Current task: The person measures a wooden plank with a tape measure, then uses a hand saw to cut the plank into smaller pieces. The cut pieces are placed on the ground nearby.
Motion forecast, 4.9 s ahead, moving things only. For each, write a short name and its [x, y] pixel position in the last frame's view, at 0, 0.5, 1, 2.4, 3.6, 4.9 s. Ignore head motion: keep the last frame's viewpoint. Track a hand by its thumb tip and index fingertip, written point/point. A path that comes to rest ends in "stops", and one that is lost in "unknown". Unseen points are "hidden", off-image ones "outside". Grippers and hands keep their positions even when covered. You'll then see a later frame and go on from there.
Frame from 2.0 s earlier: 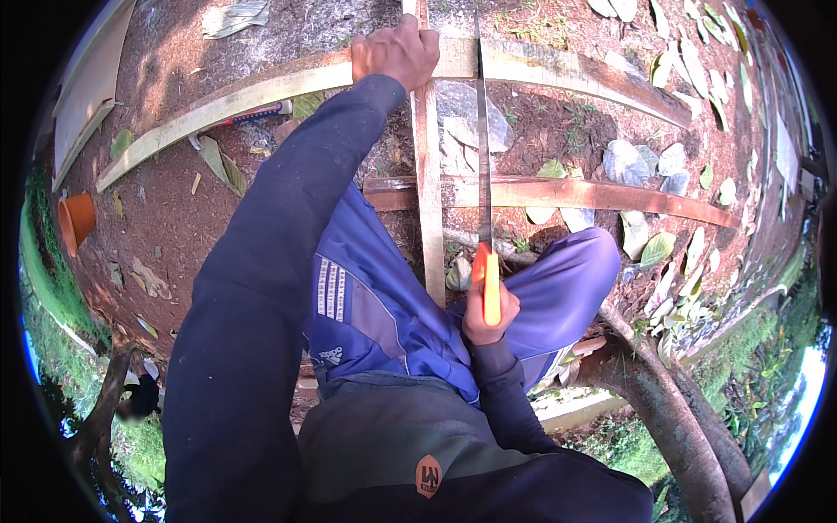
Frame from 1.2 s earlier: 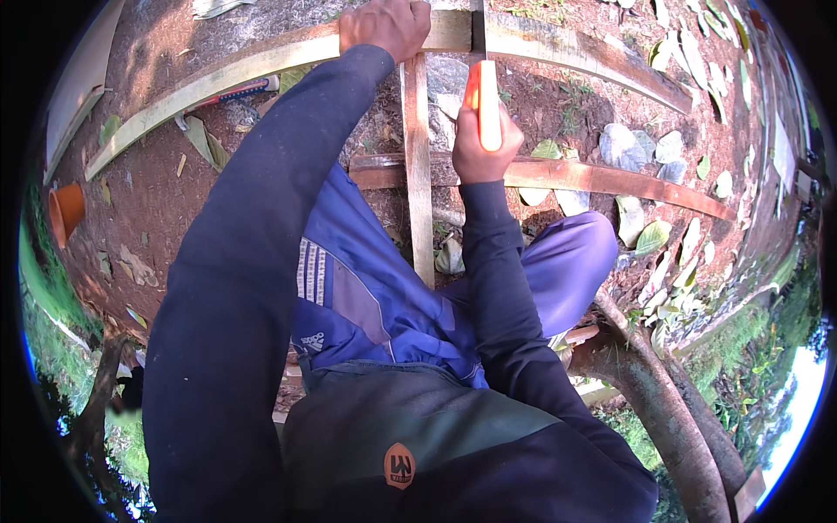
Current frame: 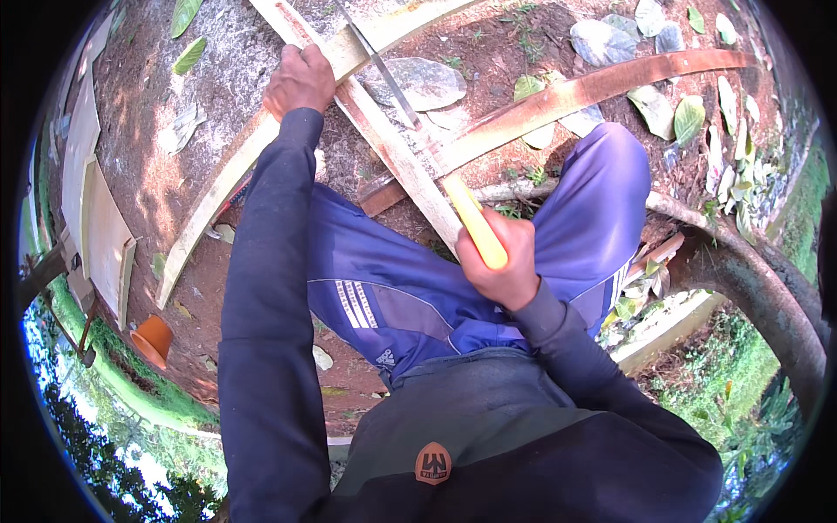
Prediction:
hand saw with orange handle: [425, 141] [419, 123] [413, 103] [401, 71] [389, 73] [354, 2]
right hand: [460, 208]/[458, 201] [446, 181]/[451, 180] [435, 175]/[437, 163] [428, 159]/[431, 152] [428, 163]/[427, 153] [389, 108]/[393, 98]

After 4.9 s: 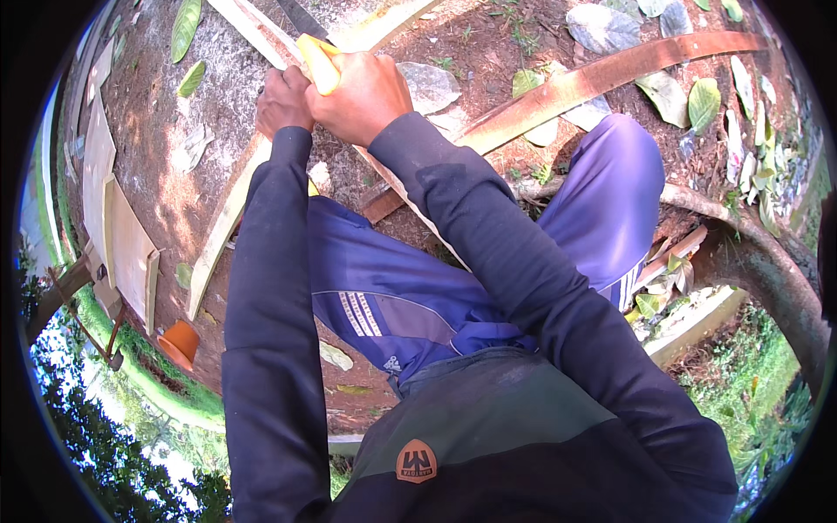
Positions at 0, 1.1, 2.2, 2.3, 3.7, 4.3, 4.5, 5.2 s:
hand saw with orange handle: [309, 34] [423, 167] [314, 42] [309, 36] [325, 48] [480, 15] [500, 5] [571, 18]
long pale wooden plank: [242, 186] [241, 203] [243, 194] [243, 187] [240, 193] [248, 190] [251, 182] [247, 210]
short pale wooden piece: hidden hidden hidden hidden hidden [466, 21] [466, 21] [483, 2]
left hand: [287, 75]/[286, 87] [279, 87]/[281, 99] [298, 79]/[294, 89] [297, 79]/[294, 89] [287, 72]/[285, 85] [285, 78]/[285, 92] [287, 78]/[286, 88] [426, 55]/[394, 35]
right hand: [364, 130]/[367, 120] [484, 261]/[472, 238] [415, 167]/[408, 147] [408, 163]/[401, 145] [369, 123]/[382, 121] [467, 91]/[481, 65] [478, 89]/[505, 79] [547, 34]/[549, 51]

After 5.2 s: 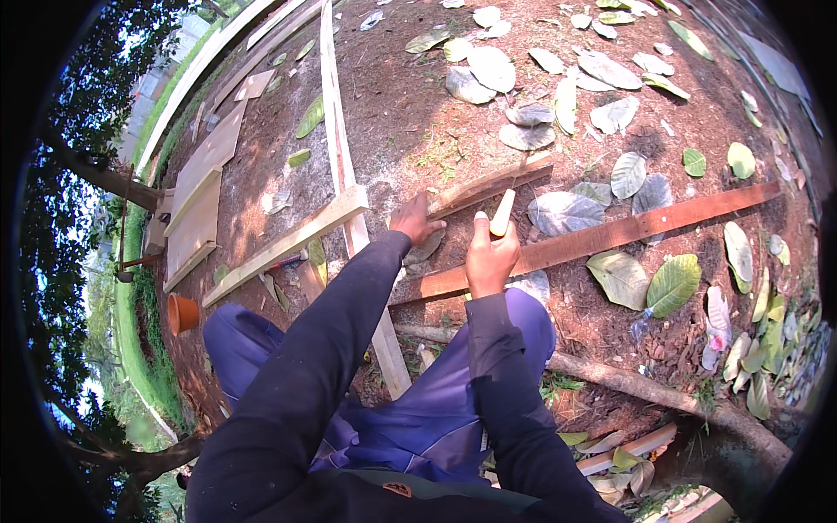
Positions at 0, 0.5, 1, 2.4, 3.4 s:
hand saw with orange handle: [507, 203] [553, 211] [464, 179] [307, 224] [289, 208]
short pale wooden piece: [484, 187] [399, 176] [254, 224] [291, 246] [335, 216]
left hand: [436, 218]/[422, 196] [334, 187]/[338, 170] [244, 225]/[244, 217] [298, 266]/[281, 233] [319, 237]/[329, 197]
right hand: [479, 213]/[486, 227] [514, 217]/[517, 228] [441, 236]/[460, 227] [303, 269]/[306, 276] [270, 274]/[283, 268]

